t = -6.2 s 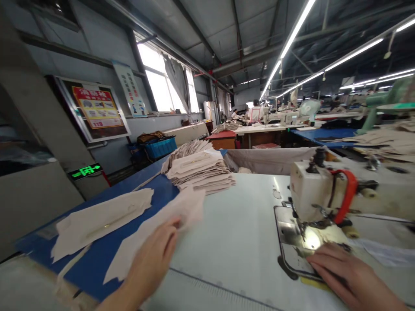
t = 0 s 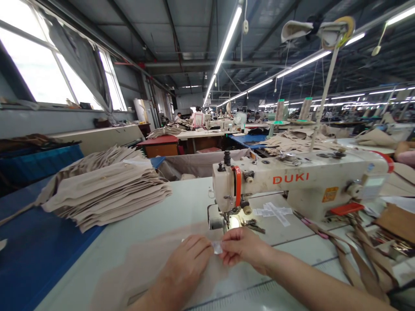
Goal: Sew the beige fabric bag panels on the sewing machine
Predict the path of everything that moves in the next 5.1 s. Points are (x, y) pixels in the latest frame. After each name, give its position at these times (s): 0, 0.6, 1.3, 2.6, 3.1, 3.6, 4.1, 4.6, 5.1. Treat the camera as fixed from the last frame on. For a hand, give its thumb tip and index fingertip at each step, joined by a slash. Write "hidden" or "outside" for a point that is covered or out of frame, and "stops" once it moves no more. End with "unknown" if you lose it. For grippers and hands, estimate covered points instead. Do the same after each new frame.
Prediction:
beige fabric bag panel: (156, 272) (158, 280) (163, 271) (172, 256) (170, 257) (167, 260) (165, 262) (172, 253) (178, 243)
small white label: (214, 247) (213, 246) (222, 244) (194, 238) (195, 237) (195, 237) (194, 240) (199, 234) (202, 227)
left hand: (210, 254)/(215, 257) (208, 245)/(212, 252) (214, 246)/(221, 252) (213, 243)/(224, 245) (212, 244)/(224, 247) (212, 246)/(225, 247) (216, 252)/(226, 247) (220, 250)/(229, 236) (224, 242)/(230, 230)
right hand: (214, 245)/(218, 249) (229, 278)/(223, 275) (230, 275)/(225, 272) (231, 272)/(222, 268) (232, 274)/(223, 271) (232, 268)/(225, 271) (230, 254)/(227, 251) (232, 242)/(232, 243) (233, 236)/(233, 239)

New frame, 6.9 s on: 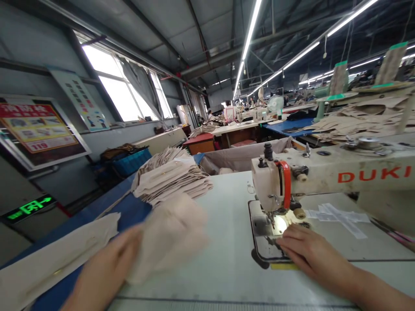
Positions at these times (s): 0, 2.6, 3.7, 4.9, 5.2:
beige fabric bag panel: (170, 238) (165, 171) stops
beige fabric bag panel: (55, 260) (90, 266) (218, 248) (211, 253) (207, 258)
small white label: hidden hidden hidden (278, 258) (264, 246)
left hand: (124, 218)/(134, 213) (121, 251)/(129, 245) (258, 251)/(263, 233) (267, 259)/(266, 231) (255, 243)/(259, 234)

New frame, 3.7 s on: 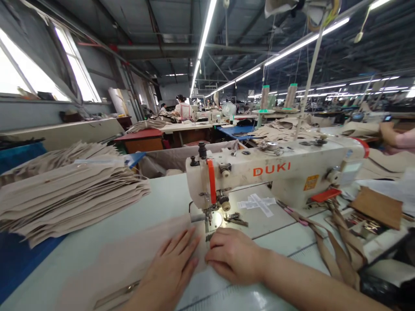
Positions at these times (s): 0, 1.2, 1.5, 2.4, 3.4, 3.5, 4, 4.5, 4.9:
beige fabric bag panel: (139, 272) (117, 284) (116, 293) (132, 277) (140, 264) (142, 263) (141, 263) (138, 267) (143, 260)
small white label: hidden (205, 260) (195, 251) (199, 230) (172, 235) (172, 236) (172, 236) (172, 240) (178, 237)
left hand: (194, 258)/(202, 236) (196, 265)/(198, 235) (186, 252)/(194, 239) (192, 235)/(199, 236) (196, 238)/(204, 243) (195, 239)/(204, 243) (193, 239)/(205, 243) (195, 250)/(206, 238) (204, 249)/(210, 233)
right hand: (209, 267)/(210, 267) (222, 254)/(228, 256) (201, 236)/(206, 247) unknown

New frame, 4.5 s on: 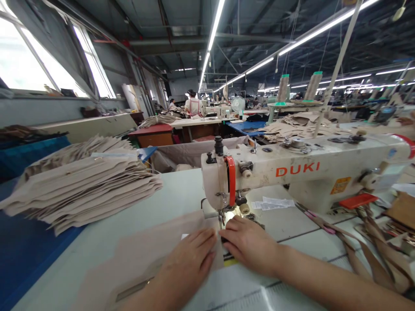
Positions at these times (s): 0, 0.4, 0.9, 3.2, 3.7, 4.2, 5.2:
beige fabric bag panel: (152, 263) (156, 257) (165, 248) hidden (65, 178) (86, 173) (86, 173)
small white label: (185, 237) (190, 234) (193, 226) hidden hidden hidden hidden
left hand: (209, 249)/(219, 237) (217, 248)/(223, 232) (220, 241)/(225, 227) unknown
right hand: (224, 244)/(224, 243) (227, 238)/(228, 241) (229, 232)/(229, 235) (225, 242)/(227, 254) unknown

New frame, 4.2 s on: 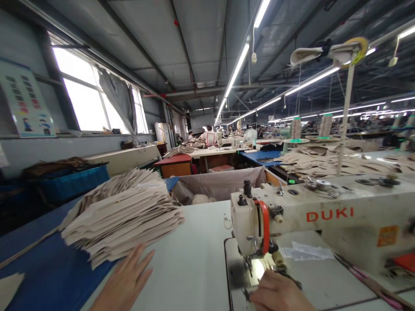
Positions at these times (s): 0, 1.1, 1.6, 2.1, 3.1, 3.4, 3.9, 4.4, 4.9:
beige fabric bag panel: (9, 290) outside outside outside outside (206, 304) outside outside outside
small white label: hidden hidden hidden hidden (305, 247) (307, 245) (307, 243) (318, 249) outside
left hand: (146, 272)/(153, 255) outside outside outside unknown

